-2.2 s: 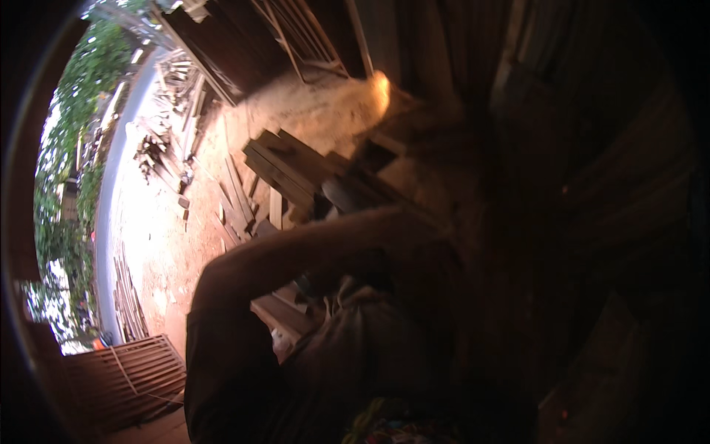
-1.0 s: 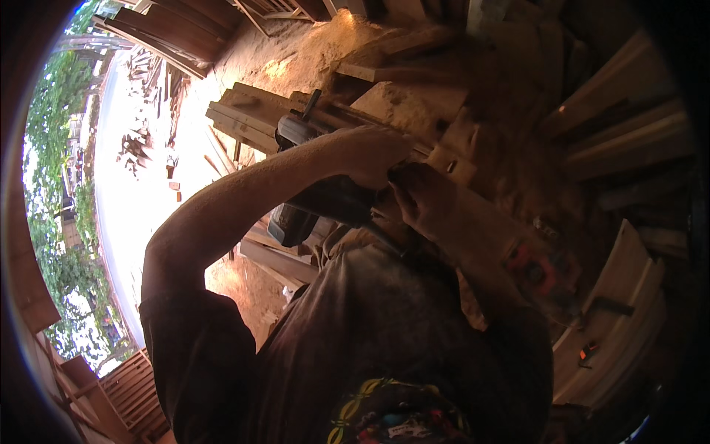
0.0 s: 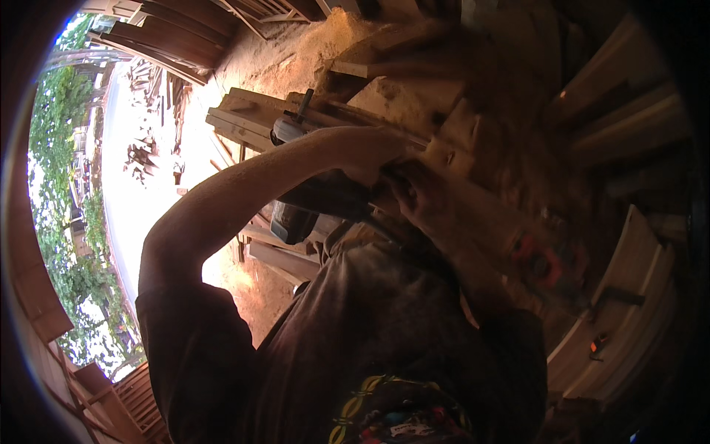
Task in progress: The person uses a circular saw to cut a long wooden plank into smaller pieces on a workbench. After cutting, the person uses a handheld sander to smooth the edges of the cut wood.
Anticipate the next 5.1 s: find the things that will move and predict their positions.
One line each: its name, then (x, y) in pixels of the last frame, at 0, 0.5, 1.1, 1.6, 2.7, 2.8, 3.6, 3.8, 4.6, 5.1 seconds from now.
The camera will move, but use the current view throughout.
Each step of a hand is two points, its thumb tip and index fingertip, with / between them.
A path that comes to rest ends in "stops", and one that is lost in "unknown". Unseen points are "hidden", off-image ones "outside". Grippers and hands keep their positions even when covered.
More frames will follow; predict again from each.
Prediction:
teal circular saw with wooden guide fence: (331, 186) (331, 188) (332, 190) (334, 185) (333, 185) (334, 184) (369, 184) (436, 205) (470, 261) (407, 244)
left hand: (377, 183)/(398, 167) (375, 175)/(394, 163) (381, 177)/(403, 161) (380, 175)/(395, 159) (379, 174)/(389, 166) (383, 173)/(394, 165) (288, 240)/(287, 230) (307, 248)/(306, 246) (328, 229)/(322, 220) (491, 258)/(502, 231)
right hand: (391, 182)/(391, 171) (392, 180)/(392, 169) (380, 194)/(385, 170) (384, 181)/(387, 176) (366, 219)/(373, 188) (359, 225)/(366, 192) (371, 203)/(380, 188) (440, 223)/(449, 210) (460, 293)/(468, 265) (412, 300)/(416, 270)

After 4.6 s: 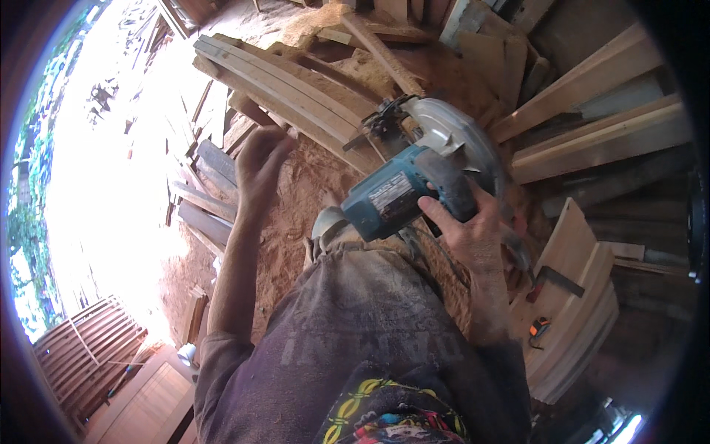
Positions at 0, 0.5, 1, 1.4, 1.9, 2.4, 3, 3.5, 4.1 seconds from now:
teal circular saw with wooden guide fence: (433, 172) (370, 163) (371, 206) (373, 184) (361, 178) (354, 174) (337, 169) (320, 165) (312, 154)
left hand: (293, 143)/(289, 135) (440, 208)/(451, 187) (439, 167)/(449, 150) (387, 120)/(376, 89) (341, 107)/(321, 117) (326, 106)/(315, 116) (306, 103)/(303, 112) (287, 98)/(288, 108) (284, 91)/(281, 105)
right hand: (423, 200)/(429, 181) (366, 223)/(375, 191) (372, 229)/(379, 195) (364, 227)/(368, 204) (356, 237)/(354, 204) (340, 230)/(342, 200) (328, 227)/(324, 197) (313, 215)/(310, 183) (294, 200)/(295, 169)

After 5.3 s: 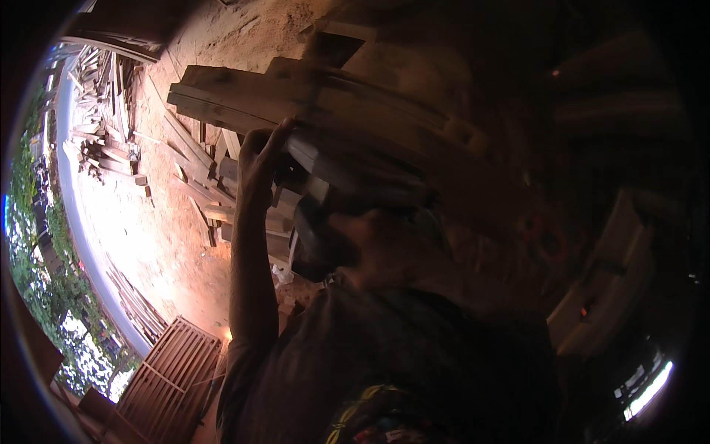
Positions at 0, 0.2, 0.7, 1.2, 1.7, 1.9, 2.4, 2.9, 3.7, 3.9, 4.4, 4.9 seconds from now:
teal circular saw with wooden guide fence: (338, 194) (327, 188) (307, 175) (288, 161) (272, 157) (264, 154) (248, 145) (228, 139) (203, 129) (199, 130) (189, 128) (180, 124)
left hand: (285, 123)/(286, 135) (278, 118)/(281, 131) (265, 138)/(260, 122) (253, 135)/(243, 119) (239, 134)/(226, 122) (234, 132)/(221, 122) (222, 128)/(210, 116) (212, 123)/(200, 112) (189, 114)/(191, 101) (185, 116)/(188, 102) (177, 105)/(181, 99) (164, 107)/(162, 94)
right hand: (337, 264)/(329, 229) (329, 257)/(321, 226) (303, 232)/(296, 203) (278, 216)/(270, 192) (262, 209)/(256, 191) (251, 208)/(248, 185) (235, 196)/(230, 177) (208, 192)/(210, 165) (184, 172)/(181, 154) (177, 170)/(177, 154) (165, 162)/(168, 148) (157, 158)/(159, 145)

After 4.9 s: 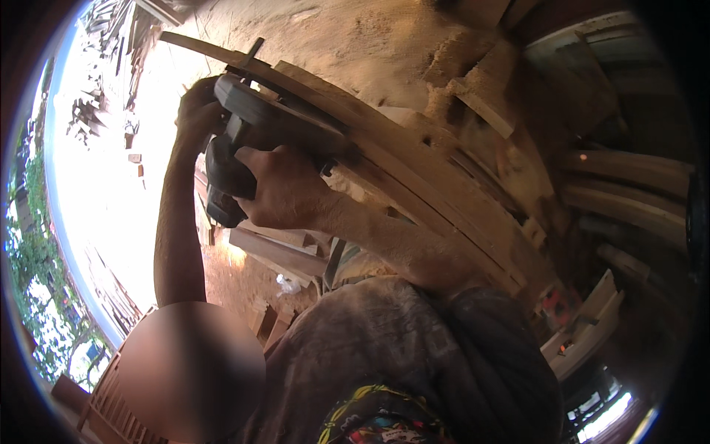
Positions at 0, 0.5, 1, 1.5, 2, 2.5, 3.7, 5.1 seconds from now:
teal circular saw with wooden guide fence: (257, 142) (314, 196) (548, 263) (582, 303) (575, 343) (552, 362) (561, 342) (503, 344)
long wooden plank: (388, 189) (388, 189) (395, 169) (431, 199) (399, 168) (436, 207) (458, 239) (463, 239)
left hand: (222, 102)/(218, 82) (229, 123)/(202, 73) (390, 201)/(410, 153) (431, 246)/(443, 209) (372, 218)/(381, 161) (414, 277)/(393, 228) (489, 292)/(503, 278) (557, 344)/(562, 326)
right hand: (237, 196)/(239, 175) (332, 272)/(326, 242) (534, 295)/(542, 277) (562, 323)/(574, 316) (555, 359)/(572, 341) (539, 375)/(548, 363) (557, 356)/(561, 345) (495, 358)/(502, 344)

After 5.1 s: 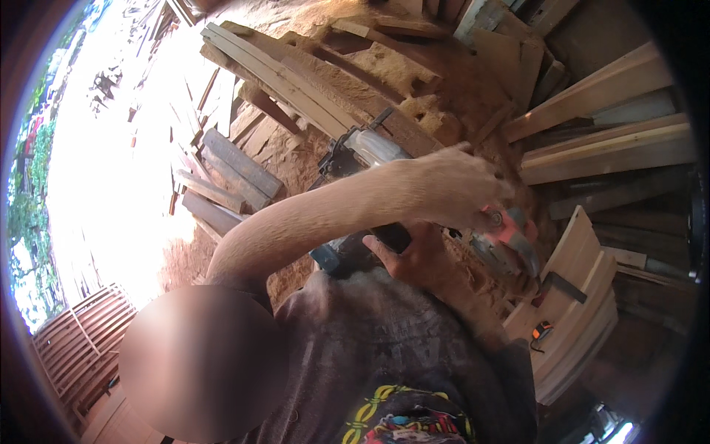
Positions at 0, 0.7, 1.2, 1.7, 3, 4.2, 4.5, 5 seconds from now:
teal circular saw with wooden guide fence: (375, 211) (376, 205) (365, 195) (352, 189) (317, 161) (278, 104) (266, 97) (251, 93)
left hand: (483, 224)/(484, 197) (416, 162)/(431, 128) (353, 120)/(329, 107) (340, 113)/(317, 114) (302, 89)/(293, 99) (265, 63)/(263, 72) (246, 77)/(250, 67) (237, 80)/(232, 69)
right hand: (368, 240)/(375, 214) (359, 249)/(364, 217) (350, 248)/(354, 222) (336, 250)/(339, 217) (300, 214)/(304, 189) (257, 132)/(260, 116) (239, 122)/(245, 108) (225, 114)/(230, 100)

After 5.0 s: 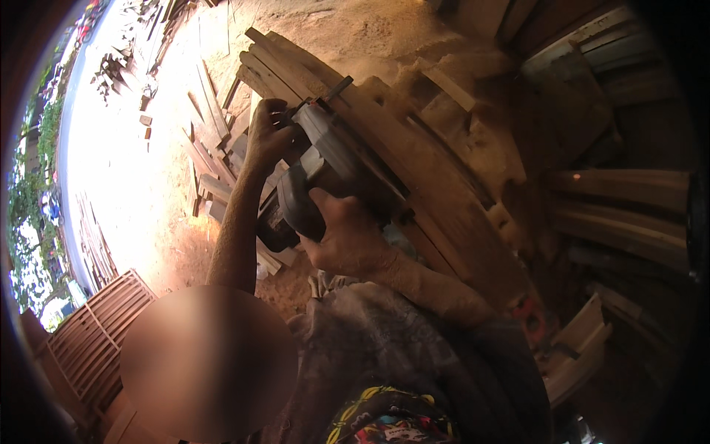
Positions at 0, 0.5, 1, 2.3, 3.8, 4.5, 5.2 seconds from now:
teal circular saw with wooden guide fence: (322, 172) (300, 147) (273, 127) (243, 87) (372, 289) (347, 287) (339, 256)
left hand: (293, 129)/(282, 106) (278, 108)/(259, 80) (255, 90)/(250, 66) (231, 56)/(234, 49) (347, 297)/(337, 292) (404, 325)/(384, 326) (398, 328)/(386, 330)
right hand: (301, 231)/(305, 209) (275, 202)/(280, 178) (242, 167)/(249, 147) (203, 109)/(211, 96) (369, 320)/(367, 307) (356, 294)/(351, 286) (355, 257)/(350, 255)

